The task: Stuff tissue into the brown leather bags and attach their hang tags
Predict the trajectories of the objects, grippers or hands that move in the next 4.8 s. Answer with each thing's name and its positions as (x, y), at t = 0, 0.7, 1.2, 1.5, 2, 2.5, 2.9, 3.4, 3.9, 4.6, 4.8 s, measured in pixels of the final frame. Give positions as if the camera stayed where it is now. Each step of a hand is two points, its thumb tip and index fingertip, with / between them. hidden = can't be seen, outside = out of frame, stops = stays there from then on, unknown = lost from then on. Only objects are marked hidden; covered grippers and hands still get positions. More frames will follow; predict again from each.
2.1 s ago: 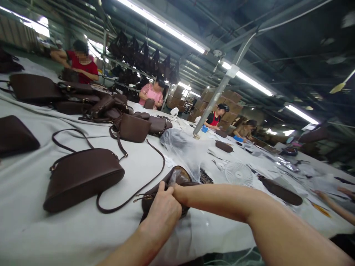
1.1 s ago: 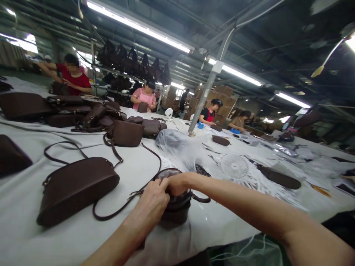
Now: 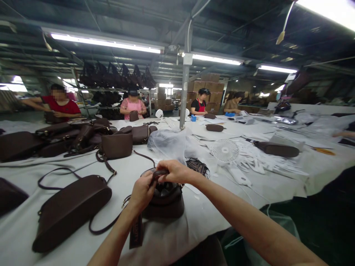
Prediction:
brown leather bag: (163, 198) (166, 198) (168, 193) (166, 196) (165, 199) (161, 212) (176, 215) (172, 207) (168, 204) (171, 204) (166, 204)
left hand: (157, 178)/(162, 178) (152, 177)/(151, 171) (174, 191)/(173, 192) (178, 188)/(178, 179) (174, 188)/(175, 190) (154, 186)/(157, 190) (167, 193)/(169, 198) (174, 190)/(178, 191) (166, 191)/(168, 188) (173, 192)/(174, 191) (180, 194)/(182, 193)
right hand: (161, 181)/(158, 176) (181, 190)/(179, 183) (183, 189)/(180, 181) (181, 183)/(181, 174) (178, 202)/(178, 183) (170, 206)/(170, 204) (190, 204)/(190, 203) (181, 197)/(175, 189) (182, 182)/(179, 184) (183, 182)/(182, 185) (184, 188)/(180, 186)

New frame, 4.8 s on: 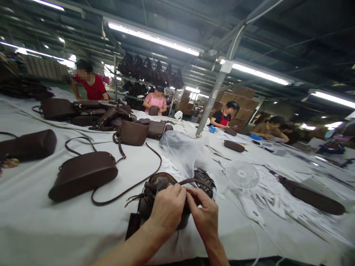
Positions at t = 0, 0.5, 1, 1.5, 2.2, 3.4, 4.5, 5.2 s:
brown leather bag: (165, 202) (165, 206) (163, 208) (163, 212) (170, 210) (178, 210) (189, 209) (192, 204)
left hand: (181, 198)/(184, 198) (180, 196)/(181, 201) (179, 201)/(180, 206) (170, 194)/(171, 199) (155, 191)/(152, 200) (176, 202)/(179, 195) (184, 210)/(187, 202) (189, 210)/(195, 207)
right hand: (188, 193)/(184, 191) (196, 209)/(193, 205) (183, 205)/(181, 187) (184, 202)/(177, 196) (196, 190)/(190, 189) (184, 191)/(177, 189) (192, 207)/(197, 192) (190, 223)/(188, 198)

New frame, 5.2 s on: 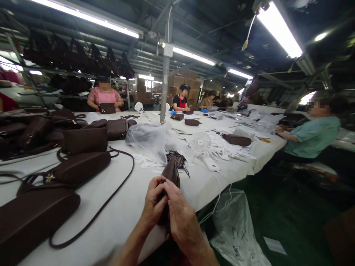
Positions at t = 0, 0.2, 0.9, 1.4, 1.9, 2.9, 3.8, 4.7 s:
brown leather bag: (169, 188) (168, 191) (168, 193) (166, 196) (169, 197) (169, 191) stops
left hand: (169, 193)/(172, 188) (171, 194)/(175, 191) (171, 196)/(171, 189) (169, 189)/(177, 180) (172, 173)/(175, 174) (170, 171)/(174, 173) (168, 172)/(172, 174) (154, 186)/(153, 178)
right hand: (171, 205)/(163, 185) (187, 191)/(183, 182) (172, 179)/(171, 184) (175, 186)/(174, 191) (174, 181)/(178, 186) (174, 188)/(176, 185) (174, 182)/(170, 182) (170, 202)/(177, 170)

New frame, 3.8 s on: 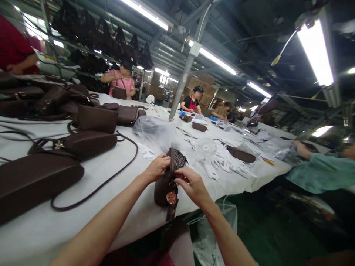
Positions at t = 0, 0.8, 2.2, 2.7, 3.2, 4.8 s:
brown leather bag: (166, 185) (169, 183) (214, 132) stops
brown leather bag: (34, 183) (34, 183) hidden (31, 184) (85, 189) (139, 183)
left hand: (172, 167)/(176, 170) (155, 176)/(154, 169) unknown
right hand: (178, 176)/(174, 176) (168, 195)/(180, 167) (174, 196)/(169, 190) unknown

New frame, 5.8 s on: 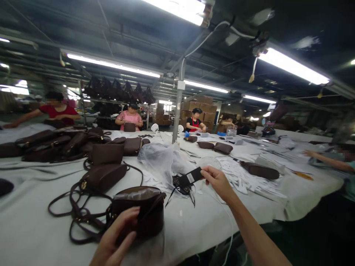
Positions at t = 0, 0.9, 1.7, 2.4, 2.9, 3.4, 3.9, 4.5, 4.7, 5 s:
brown leather bag: (138, 212) (138, 212) (135, 217) (146, 214) (145, 215) (144, 215) (138, 217) stops
black hang tag: (194, 176) hidden (126, 218) (131, 219) (136, 212) (135, 214) hidden hidden hidden hidden
left hand: (133, 232)/(137, 214) (121, 264)/(125, 262) (105, 227)/(114, 222) (119, 206)/(122, 195) (120, 209)/(121, 195) (119, 201)/(124, 197) (108, 202)/(111, 203) (108, 199)/(111, 199) (109, 198)/(110, 199) (114, 197)/(112, 198)
right hand: (201, 171)/(198, 173) outside/(117, 247) (111, 221)/(114, 227) (124, 194)/(125, 199) (125, 188)/(128, 191) (121, 194)/(125, 196) (117, 194)/(111, 196) (117, 196)/(114, 202) stops

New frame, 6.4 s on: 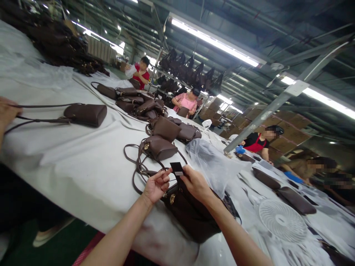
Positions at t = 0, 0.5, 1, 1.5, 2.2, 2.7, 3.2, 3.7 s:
brown leather bag: (194, 212) (194, 212) (195, 207) (196, 210) (201, 217) (221, 239) (221, 232) (200, 210)
black hang tag: (177, 168) (170, 171) (166, 176) (143, 189) (155, 213) stops
left hand: (165, 172)/(163, 174) (160, 172)/(159, 175) (164, 177)/(164, 176) (139, 191)/(139, 192) (185, 155)/(186, 156) (214, 176)/(214, 178) (201, 160)/(197, 162) (185, 158)/(186, 158)
right hand: (182, 175)/(182, 176) (173, 173)/(171, 175) (170, 177)/(168, 179) (187, 185)/(187, 168) (186, 194)/(185, 178) (214, 180)/(217, 163) (253, 167)/(246, 166) (298, 174)/(288, 167)

